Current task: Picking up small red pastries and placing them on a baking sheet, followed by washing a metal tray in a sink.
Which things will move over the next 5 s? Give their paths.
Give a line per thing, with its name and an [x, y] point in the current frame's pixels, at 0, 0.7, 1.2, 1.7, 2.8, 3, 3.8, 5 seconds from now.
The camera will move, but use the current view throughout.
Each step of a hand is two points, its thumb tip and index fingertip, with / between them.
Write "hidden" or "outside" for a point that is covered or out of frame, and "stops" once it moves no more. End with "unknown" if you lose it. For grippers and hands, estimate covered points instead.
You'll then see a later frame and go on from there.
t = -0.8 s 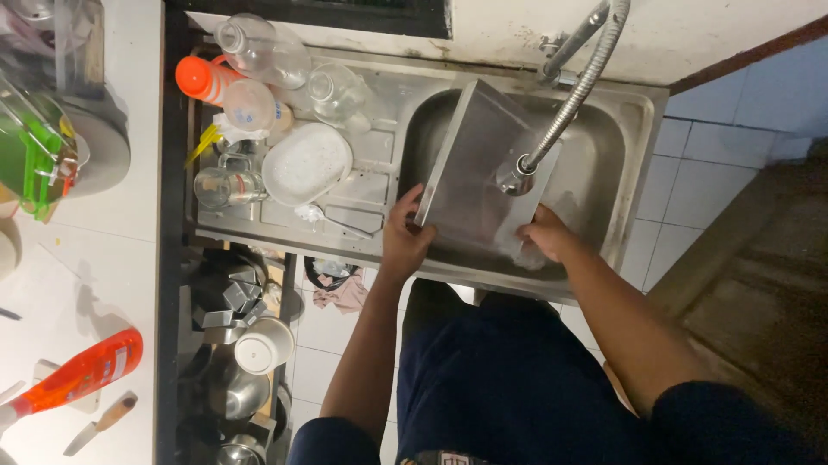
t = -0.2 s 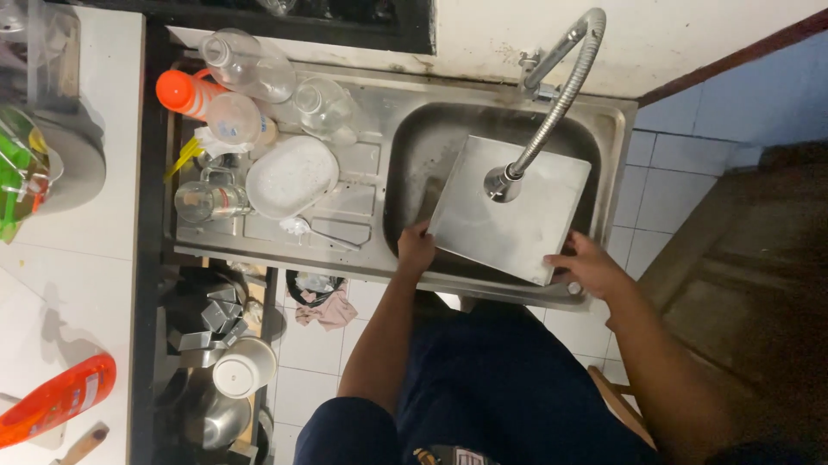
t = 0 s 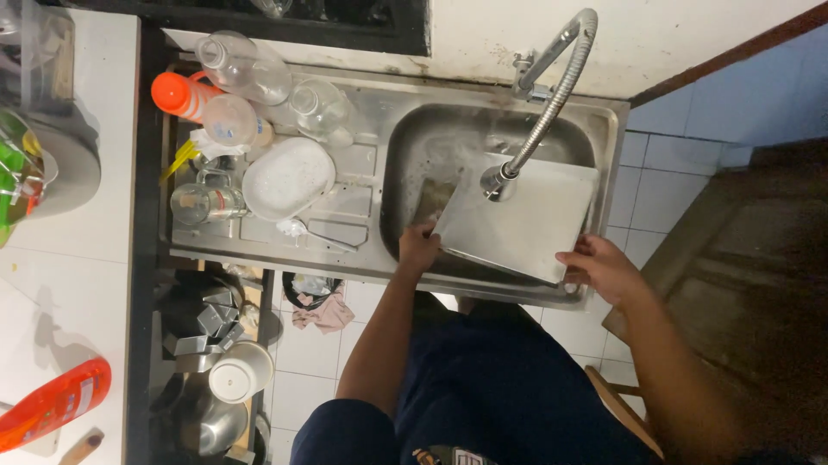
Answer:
square metal tray: [520, 217] [547, 200] [513, 181] [495, 192] [497, 221] [491, 222] [525, 214] [475, 190]
brownish-green scouring pad: [433, 201] [434, 204] hidden hidden [369, 189] [303, 174] [292, 186] [292, 186]
left hand: [435, 235]/[434, 226] [464, 210]/[467, 209] [429, 204]/[426, 204] [413, 225]/[416, 223] [362, 212]/[357, 203] [295, 193]/[290, 186] [499, 183]/[498, 170] [416, 240]/[411, 220]
right hand: [556, 256]/[560, 242] [557, 268]/[586, 236] [540, 236]/[552, 216] [528, 231]/[532, 212] [554, 260]/[545, 242] [550, 256]/[540, 243] [576, 245]/[579, 224] [520, 204]/[520, 213]

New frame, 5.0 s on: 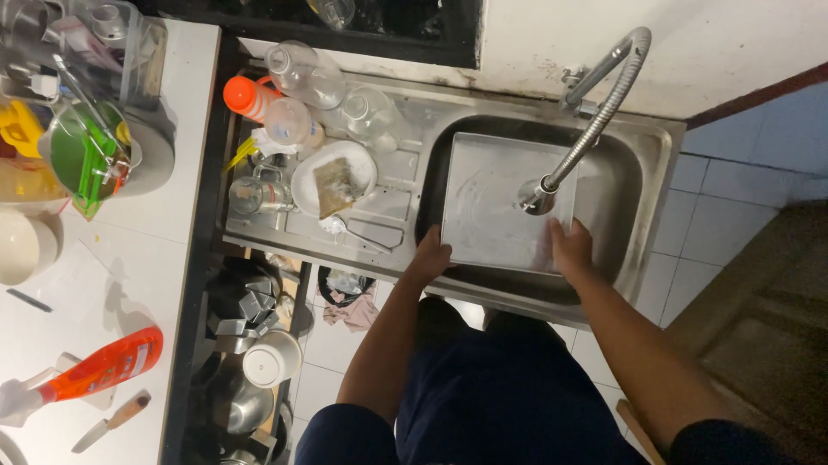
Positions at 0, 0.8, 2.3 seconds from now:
square metal tray: [510, 203] [565, 212] [660, 222]
left hand: [446, 248]/[442, 228] [474, 228]/[473, 221] [566, 304]/[573, 291]
right hand: [555, 221]/[555, 230] [595, 250]/[609, 246] [712, 272]/[715, 272]

